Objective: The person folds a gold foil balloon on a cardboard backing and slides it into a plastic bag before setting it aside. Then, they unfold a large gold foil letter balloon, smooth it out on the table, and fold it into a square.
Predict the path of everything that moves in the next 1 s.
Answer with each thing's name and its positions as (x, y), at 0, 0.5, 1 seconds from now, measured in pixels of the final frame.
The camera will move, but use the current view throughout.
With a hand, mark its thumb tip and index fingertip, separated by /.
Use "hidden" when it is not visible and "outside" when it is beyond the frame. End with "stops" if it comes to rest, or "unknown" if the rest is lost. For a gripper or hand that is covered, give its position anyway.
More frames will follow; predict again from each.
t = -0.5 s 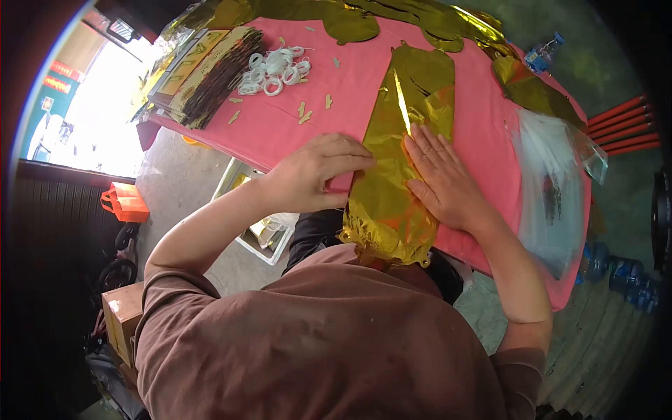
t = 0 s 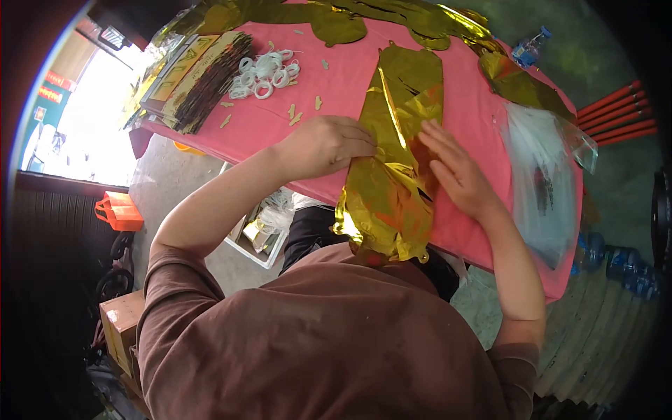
gold foil letter balloon: (397, 155) (402, 147) (409, 100)
left hand: (353, 155)/(372, 151) (360, 136)/(370, 133) (380, 106)/(369, 109)
right hand: (436, 166)/(422, 134) (425, 168)/(414, 147) (435, 118)/(441, 130)

